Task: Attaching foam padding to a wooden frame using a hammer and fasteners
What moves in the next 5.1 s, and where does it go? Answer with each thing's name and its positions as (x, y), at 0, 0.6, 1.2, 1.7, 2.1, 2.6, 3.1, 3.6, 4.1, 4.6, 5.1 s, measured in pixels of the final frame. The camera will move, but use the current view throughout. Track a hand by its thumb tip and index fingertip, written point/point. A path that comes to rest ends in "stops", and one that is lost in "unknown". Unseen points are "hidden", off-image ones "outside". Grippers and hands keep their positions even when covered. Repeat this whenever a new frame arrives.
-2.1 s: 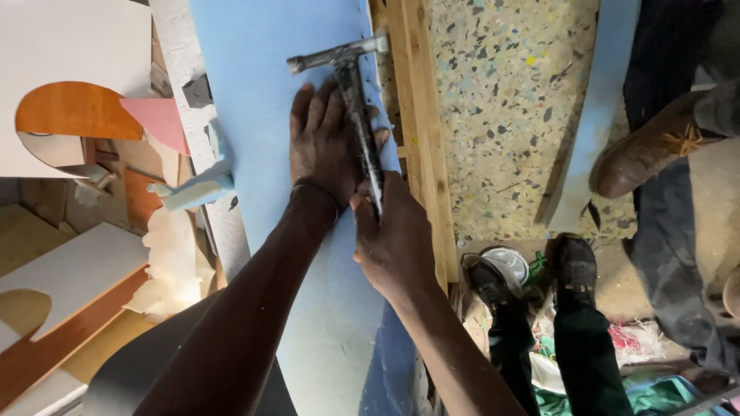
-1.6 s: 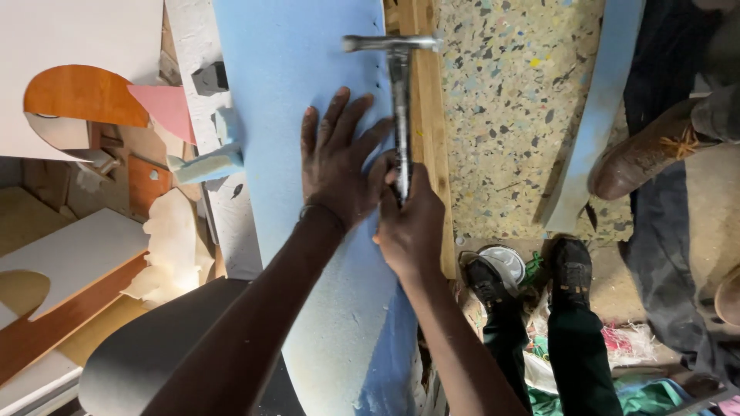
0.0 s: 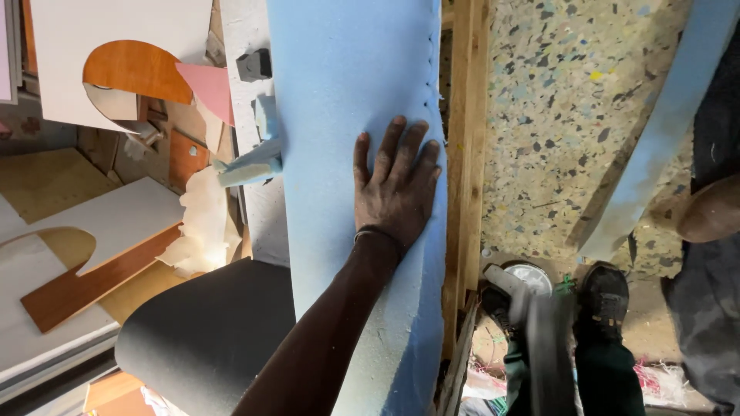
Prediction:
metal tack hammer with black handle: (548, 347) (494, 159) (537, 151) (538, 148) (563, 142) (532, 179) (547, 313) (495, 184) (516, 196) (540, 194) (514, 199)
left hand: (437, 163)/(436, 145) (433, 170)/(428, 149) (434, 168)/(430, 149) (434, 167)/(430, 147) (435, 166)/(431, 148) (434, 164)/(429, 146) (456, 167)/(438, 145) (441, 162)/(429, 171) (440, 167)/(429, 172) (435, 166)/(423, 168) (433, 167)/(424, 171)
right hand: (532, 307)/(515, 260) (508, 241)/(533, 190) (526, 247)/(561, 191) (530, 241)/(562, 195) (542, 232)/(579, 183) (519, 285)/(524, 216) (556, 345)/(565, 295) (507, 260)/(527, 212) (523, 277)/(553, 235) (522, 285)/(568, 234) (518, 280)/(548, 242)

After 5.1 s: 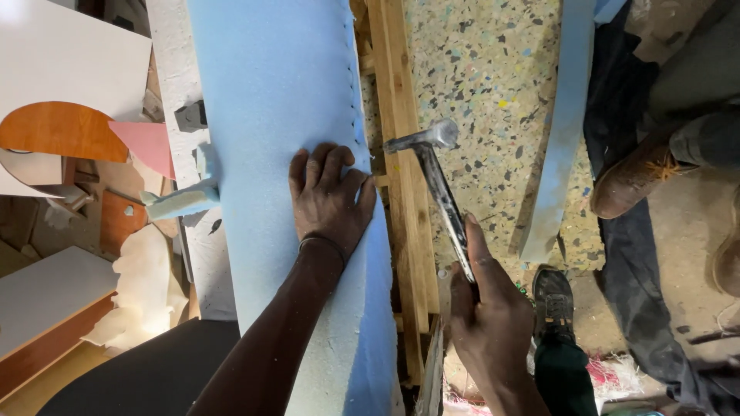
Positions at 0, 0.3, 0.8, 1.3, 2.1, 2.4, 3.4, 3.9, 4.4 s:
metal tack hammer with black handle: (441, 191) (426, 190) (407, 194) (422, 203) (416, 175) (420, 166) (403, 171) (411, 174) (397, 178)
right hand: (459, 267)/(476, 225) (437, 251)/(448, 206) (428, 257)/(434, 211) (423, 269)/(441, 228) (433, 246)/(446, 197) (442, 251)/(460, 200) (427, 234)/(434, 187) (435, 245)/(442, 194) (421, 242)/(427, 196)

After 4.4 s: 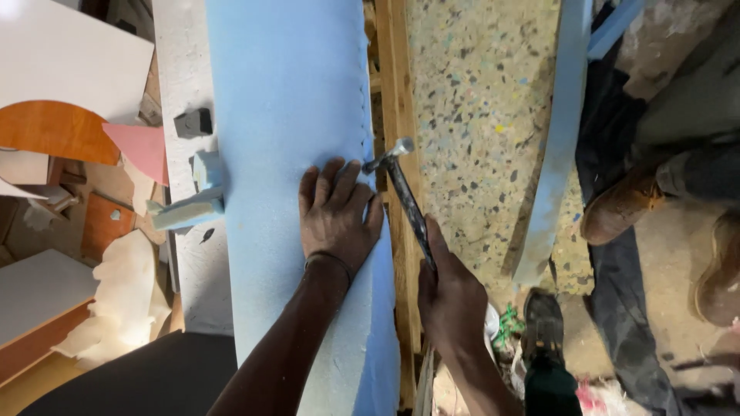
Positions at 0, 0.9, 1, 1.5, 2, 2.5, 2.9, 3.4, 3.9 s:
metal tack hammer with black handle: (406, 199) (528, 198) (429, 207) (379, 218) (420, 169) (424, 200) (417, 196) (430, 194) (414, 185)
left hand: (378, 192)/(367, 194) (376, 192)/(365, 194) (377, 192)/(367, 195) (373, 193)/(363, 194) (375, 185)/(359, 190) (366, 260)/(377, 224) (374, 260)/(381, 220) (374, 253)/(385, 227) (374, 251)/(378, 223)
right hand: (427, 264)/(435, 219) (468, 268)/(525, 239) (428, 267)/(423, 245) (307, 282)/(321, 284) (381, 234)/(389, 224) (389, 243)/(392, 243) (388, 234)/(390, 234) (390, 233)/(391, 231) (383, 228)/(384, 215)

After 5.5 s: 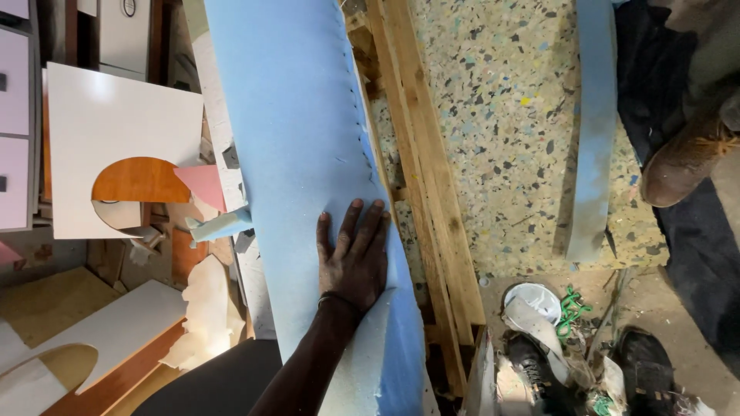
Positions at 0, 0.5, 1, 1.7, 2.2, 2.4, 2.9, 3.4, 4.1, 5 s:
metal tack hammer with black handle: hidden (427, 217) (416, 215) (422, 217) (417, 224) (455, 203) (451, 236) (453, 236) (456, 235) (427, 239)
left hand: (379, 242)/(388, 213) (382, 245)/(386, 218) (382, 244)/(387, 217) (381, 243)/(385, 219) (379, 245)/(383, 221) (384, 246)/(384, 220) (383, 243)/(386, 221) (384, 245)/(390, 228) stops

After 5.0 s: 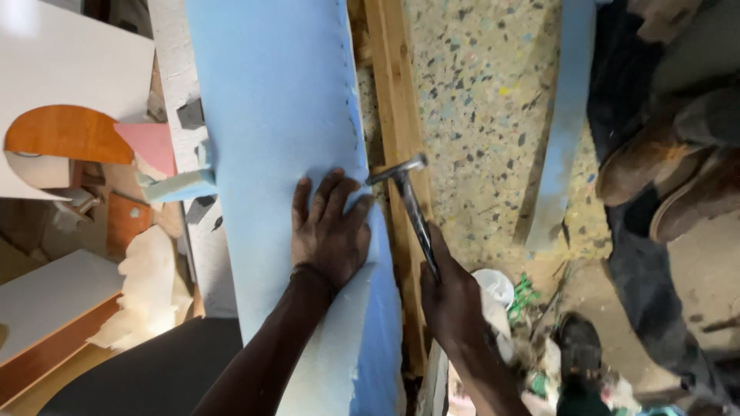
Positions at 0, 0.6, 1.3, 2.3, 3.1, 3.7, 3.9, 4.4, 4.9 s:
metal tack hammer with black handle: (413, 214) (526, 367) (399, 178) (441, 237) (456, 238) (417, 242) (422, 242) (460, 243) (419, 240)
left hand: (364, 221)/(371, 203) (387, 224)/(374, 196) (380, 249)/(375, 227) (377, 243)/(379, 224) stops
right hand: (427, 272)/(433, 231) (452, 318)/(455, 282) (372, 233)/(382, 221) (441, 286)/(457, 247) (456, 306)/(483, 270) (423, 288)/(427, 257) (426, 284)/(435, 251) (467, 310)/(486, 270) (425, 285)/(423, 261)

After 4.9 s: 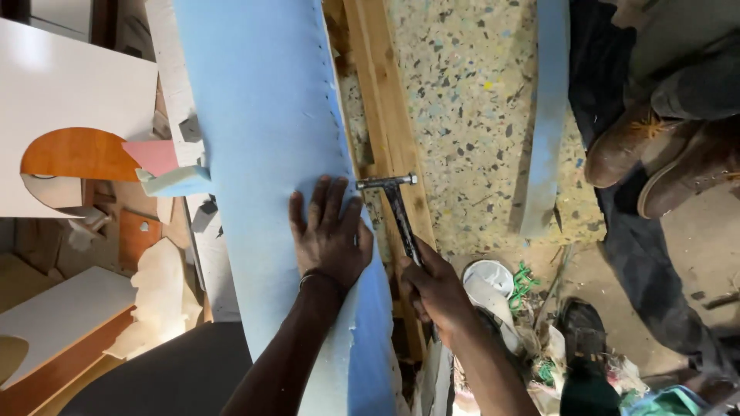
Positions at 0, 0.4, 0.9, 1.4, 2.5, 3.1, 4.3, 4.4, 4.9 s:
metal tack hammer with black handle: (400, 217) (393, 218) (489, 342) (422, 225) (405, 230) (431, 224) (429, 221) (438, 220) (417, 230)
left hand: (359, 220)/(360, 203) (358, 220)/(359, 202) (362, 216)/(363, 201) (371, 210)/(357, 215) (368, 210)/(351, 207) (365, 210)/(351, 201) (366, 208)/(357, 216) stops
right hand: (407, 258)/(407, 238) (411, 265)/(426, 228) (449, 315)/(432, 270) (430, 282)/(445, 237) (408, 282)/(417, 247) (434, 287)/(453, 244) (437, 283)/(452, 239) (433, 284)/(450, 243) (418, 278)/(435, 238)

